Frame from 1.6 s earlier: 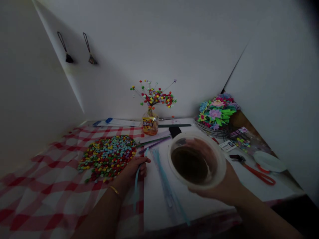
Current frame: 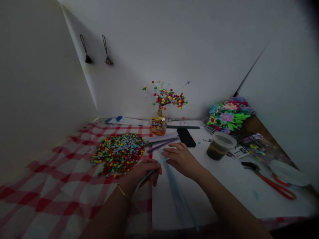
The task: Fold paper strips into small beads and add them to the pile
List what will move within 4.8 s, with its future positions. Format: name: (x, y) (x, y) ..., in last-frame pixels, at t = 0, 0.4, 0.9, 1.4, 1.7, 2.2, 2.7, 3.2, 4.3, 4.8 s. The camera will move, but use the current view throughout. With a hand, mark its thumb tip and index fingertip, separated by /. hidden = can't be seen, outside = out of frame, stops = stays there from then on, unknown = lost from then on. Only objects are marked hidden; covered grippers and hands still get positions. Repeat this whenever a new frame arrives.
light blue paper strip: (148, 175) (154, 169) (154, 167) (156, 184) (152, 176) (150, 173) (155, 169) (154, 172) (152, 173) (165, 163)
left hand: (161, 165)/(162, 173) (160, 160)/(162, 165) (160, 157)/(161, 160) (163, 170)/(167, 172) (164, 159)/(163, 168) (163, 159)/(162, 164) (163, 160)/(164, 165) (164, 164)/(163, 168) (163, 163)/(163, 166) (167, 165)/(164, 163)
right hand: (168, 160)/(162, 155) (168, 155)/(168, 156) (164, 166)/(162, 169) (165, 162)/(168, 168) (165, 162)/(165, 157) (167, 161)/(165, 159) (167, 161)/(167, 160) (169, 166)/(162, 160) (169, 163)/(165, 161) (170, 162)/(166, 161)

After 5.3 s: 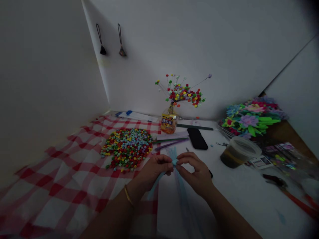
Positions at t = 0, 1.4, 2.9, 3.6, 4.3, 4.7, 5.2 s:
light blue paper strip: (162, 174) (174, 162) (175, 159) (175, 161) (177, 159) (176, 167) (170, 166)
right hand: (178, 165)/(178, 164) (182, 160)/(182, 162) (178, 163)/(173, 161) (178, 162)/(179, 166) (184, 157)/(184, 162) (181, 163)/(182, 167) (178, 163)/(177, 164)

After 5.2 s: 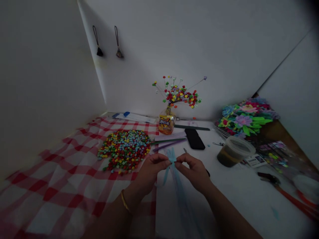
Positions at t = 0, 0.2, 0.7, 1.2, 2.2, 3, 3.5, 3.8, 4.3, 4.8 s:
light blue paper strip: (168, 167) (169, 170) (170, 172) (171, 167) (172, 169) (175, 165) (172, 167) (174, 166) stops
left hand: (171, 162)/(168, 161) (170, 162)/(168, 160) (170, 163)/(168, 161) (172, 164)/(169, 164) (173, 166)/(170, 165) (174, 167)/(172, 166) (172, 164)/(170, 163) (174, 168)/(172, 167) stops
right hand: (176, 163)/(175, 164) (171, 167)/(172, 170) (171, 171)/(173, 175) (174, 165)/(175, 164) (172, 170)/(175, 173) (175, 167)/(176, 169) (172, 168)/(175, 171) (174, 168)/(176, 172) (173, 169)/(176, 171) (174, 165)/(175, 167)

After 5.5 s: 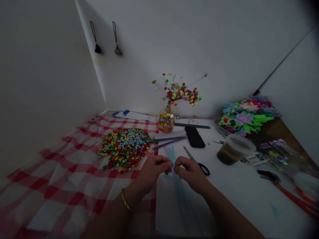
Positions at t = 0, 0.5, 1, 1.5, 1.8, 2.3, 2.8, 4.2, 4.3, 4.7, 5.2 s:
light blue paper strip: (172, 169) (173, 167) (174, 167) (174, 162) (172, 163) (172, 167) (172, 166) (174, 171) (178, 179) (184, 167) (187, 173)
left hand: (173, 163)/(172, 169) (173, 164)/(173, 167) (173, 165)/(172, 166) (172, 165)/(171, 166) (171, 162)/(170, 162) (172, 164)/(171, 168) (171, 164)/(172, 169) (169, 162)/(168, 167) (170, 165)/(169, 169) (173, 169)/(173, 172) (175, 165)/(174, 162)
right hand: (175, 168)/(177, 172) (174, 164)/(176, 169) (174, 166)/(176, 170) (174, 161)/(174, 164) (173, 164)/(174, 167) (174, 167)/(176, 167) (175, 164)/(174, 164) (177, 165)/(172, 163) (176, 165)/(173, 165) (174, 165)/(176, 168) (175, 162)/(177, 165)

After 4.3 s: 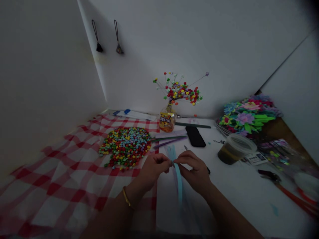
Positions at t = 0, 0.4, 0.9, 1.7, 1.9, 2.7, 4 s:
light blue paper strip: (179, 178) (185, 166) (187, 172) (189, 154) (187, 157) (194, 154) (176, 167)
left hand: (171, 164)/(170, 167) (174, 167)/(173, 171) (176, 164)/(174, 161) (176, 165)/(174, 163) (176, 166)/(173, 164) (176, 164)/(176, 160) (172, 161)/(171, 165)

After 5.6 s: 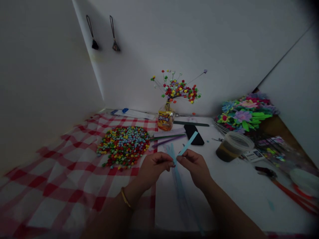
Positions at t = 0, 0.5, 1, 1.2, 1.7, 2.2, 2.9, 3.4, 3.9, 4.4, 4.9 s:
light blue paper strip: (186, 146) (181, 147) (188, 151) (188, 150) (186, 160) (188, 173) (170, 145) (181, 148) (185, 152) (186, 158) (186, 157)
left hand: (174, 164)/(173, 162) (174, 162)/(171, 162) (174, 161)/(173, 160) (174, 162)/(173, 161) (172, 158)/(172, 162) (169, 159)/(168, 161) (173, 161)/(170, 158) stops
right hand: (177, 157)/(181, 161) (175, 159)/(177, 162) (176, 158)/(175, 161) (176, 157)/(176, 160) (178, 160)/(175, 160) (175, 159)/(173, 159) (173, 160)/(174, 161) (176, 159)/(179, 162) (177, 158)/(178, 161) (175, 160)/(175, 162) (175, 158)/(177, 160)

